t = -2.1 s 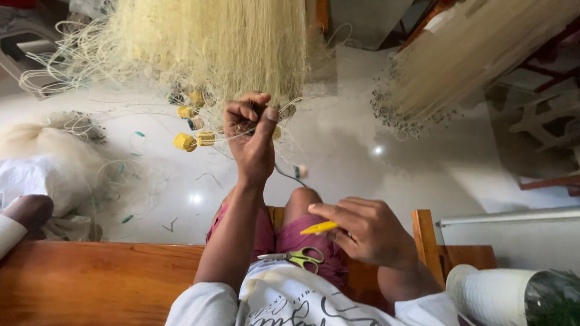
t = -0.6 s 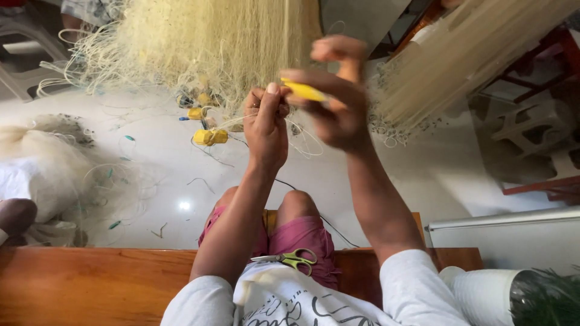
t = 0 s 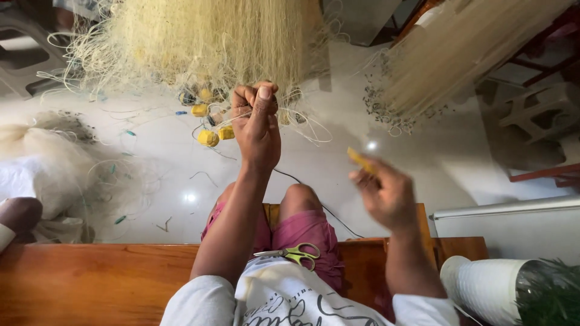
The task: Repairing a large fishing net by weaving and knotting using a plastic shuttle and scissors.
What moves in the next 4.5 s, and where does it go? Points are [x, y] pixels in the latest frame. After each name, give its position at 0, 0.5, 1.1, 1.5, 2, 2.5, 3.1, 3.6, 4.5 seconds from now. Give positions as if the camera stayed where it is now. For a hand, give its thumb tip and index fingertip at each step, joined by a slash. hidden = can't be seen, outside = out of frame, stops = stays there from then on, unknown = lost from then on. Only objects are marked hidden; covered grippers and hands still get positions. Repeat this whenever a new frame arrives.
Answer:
yellow plastic netting shuttle: [364, 163] [371, 225] [331, 74] [307, 71] [279, 69] [382, 140] [370, 201] [362, 102] [319, 100]
pale yellow fishing net with floats: [207, 47] [217, 49] [210, 39] [202, 36] [202, 33] [209, 41] [218, 47] [208, 47] [196, 47]
left hand: [265, 89]/[255, 104] [282, 88]/[259, 104] [248, 83]/[251, 93] [246, 81]/[247, 89] [270, 76]/[266, 96] [265, 81]/[261, 98] [256, 99]/[248, 101] [265, 123]/[261, 107] [267, 119]/[270, 105]
right hand: [351, 173]/[353, 169] [328, 210]/[321, 207] [318, 81]/[314, 58] [302, 67]/[305, 69] [279, 79]/[274, 58] [374, 153]/[379, 141] [347, 189]/[340, 182] [369, 107]/[360, 77] [310, 104]/[322, 87]

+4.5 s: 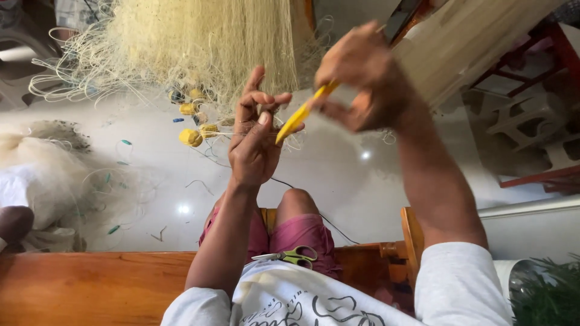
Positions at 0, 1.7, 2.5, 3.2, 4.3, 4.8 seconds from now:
yellow plastic netting shuttle: [317, 98] hidden [324, 54] [400, 30] hidden hidden
pale yellow fishing net with floats: [204, 49] [210, 58] [196, 56] [195, 62] [212, 60] [209, 57]
left hand: [268, 117]/[271, 104] [269, 110]/[248, 102] [235, 91]/[241, 96] [253, 107]/[249, 94] [255, 103]/[248, 87] [254, 103]/[247, 87]

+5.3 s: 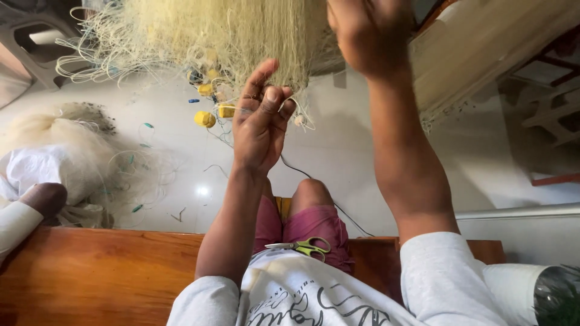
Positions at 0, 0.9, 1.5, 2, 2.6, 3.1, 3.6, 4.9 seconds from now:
yellow plastic netting shuttle: hidden [304, 83] [279, 105] [334, 119] [439, 95] [420, 96] [328, 70] [424, 241]
pale yellow fishing net with floats: [216, 40] [220, 41] [226, 30] [227, 24] [236, 29] [232, 24] [231, 19] [232, 33]
left hand: [276, 93]/[270, 66] [243, 99]/[247, 104] [260, 91]/[276, 93] [287, 90]/[275, 87] [291, 94]/[273, 96] [240, 92]/[220, 93] [261, 87]/[247, 93] [308, 93]/[272, 97]
right hand: outside/[357, 28] [306, 82]/[307, 67] [282, 100]/[278, 98] [324, 130]/[328, 131] [381, 94]/[370, 81] [375, 105]/[362, 102] [334, 69]/[329, 54] [417, 253]/[394, 256]

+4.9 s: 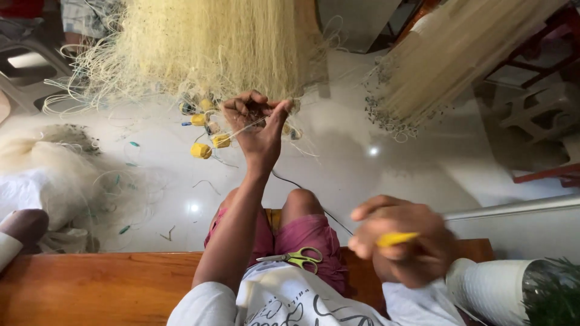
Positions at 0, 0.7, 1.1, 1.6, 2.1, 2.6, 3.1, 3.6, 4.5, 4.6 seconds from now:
yellow plastic netting shuttle: [397, 239] [298, 99] [380, 101] [329, 174] [288, 218] [294, 228] [302, 226] [302, 223] [319, 41] [300, 61]
pale yellow fishing net with floats: [208, 51] [201, 50] [205, 47] [207, 57] [209, 64] [202, 69] [193, 67] [194, 55] [211, 51] [213, 51]
left hand: [286, 105]/[251, 109] [241, 100]/[246, 102] [261, 95]/[245, 103] [250, 102]/[234, 111] [251, 114]/[234, 124] [248, 127]/[234, 135] [247, 120]/[226, 126] [266, 100]/[231, 112] [229, 73]/[217, 100] [232, 72]/[218, 100]
right hand: [390, 251]/[371, 255] [305, 101]/[296, 94] [347, 96]/[348, 80] [327, 179]/[319, 167] [282, 213]/[270, 202] [286, 223]/[271, 212] [284, 221]/[270, 212] [291, 220]/[270, 201] [318, 39]/[317, 45] [302, 58]/[303, 59]

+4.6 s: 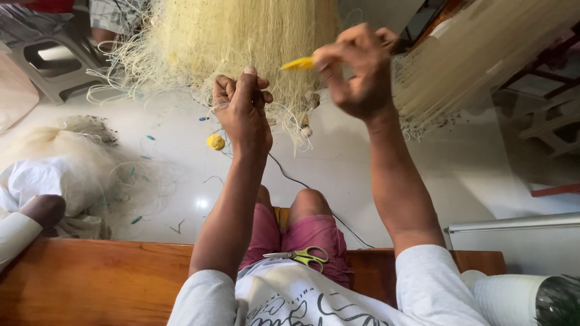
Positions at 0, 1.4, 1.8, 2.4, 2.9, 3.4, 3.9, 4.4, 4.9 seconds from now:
yellow plastic netting shuttle: [315, 62] [342, 133] [348, 154] [484, 134] [320, 56] [302, 60] [473, 82] [348, 162] [407, 142]
pale yellow fishing net with floats: [231, 49] [219, 51] [225, 53] [235, 51] [227, 49] [208, 44] [212, 47] [231, 55] [240, 54]
left hand: [248, 70]/[234, 97] [279, 78]/[258, 91] [293, 83]/[263, 96] [264, 85]/[271, 100] [255, 77]/[259, 93] [257, 72]/[262, 78] [280, 79]/[271, 101] [289, 89]/[268, 107] [303, 92]/[279, 109]
right hand: [318, 58]/[318, 59] [334, 142]/[335, 130] [315, 140]/[306, 139] [487, 132]/[469, 103] [308, 55]/[316, 39] [294, 67]/[289, 32] [422, 95]/[411, 81] [336, 169]/[334, 164] [365, 138]/[355, 132]

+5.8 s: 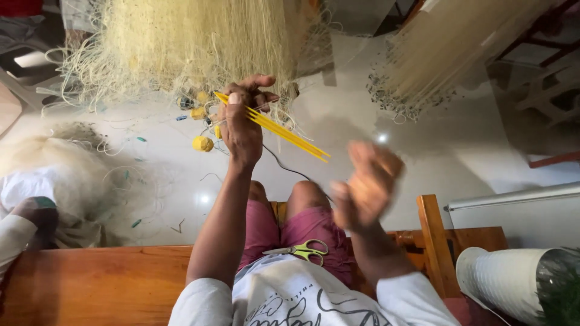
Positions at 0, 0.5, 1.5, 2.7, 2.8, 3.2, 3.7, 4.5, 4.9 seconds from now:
yellow plastic netting shuttle: [272, 127] [271, 126] [276, 126] [271, 126] [272, 126] [278, 118] [292, 102] [428, 131] [482, 139]
green-handled scissors: [300, 250] [293, 249] [371, 138] [343, 134] [324, 198] [300, 258] stops
pale yellow fishing net with floats: [192, 47] [195, 50] [205, 35] [200, 36] [202, 36] [211, 40] [211, 44] [211, 47] [217, 41]
left hand: [235, 95]/[249, 106] [232, 94]/[244, 102] [240, 90]/[254, 103] [235, 91]/[250, 104] [238, 92]/[250, 104] [246, 94]/[258, 101] [273, 91]/[286, 89] [344, 144]/[355, 117] [257, 135]/[256, 119]
right hand: [332, 189]/[359, 150] [295, 254]/[288, 251] [362, 160]/[376, 131] [344, 146]/[347, 127] [331, 206]/[333, 190] [311, 260]/[305, 254] [303, 115]/[298, 93] [395, 120]/[382, 111] [456, 122]/[448, 111]

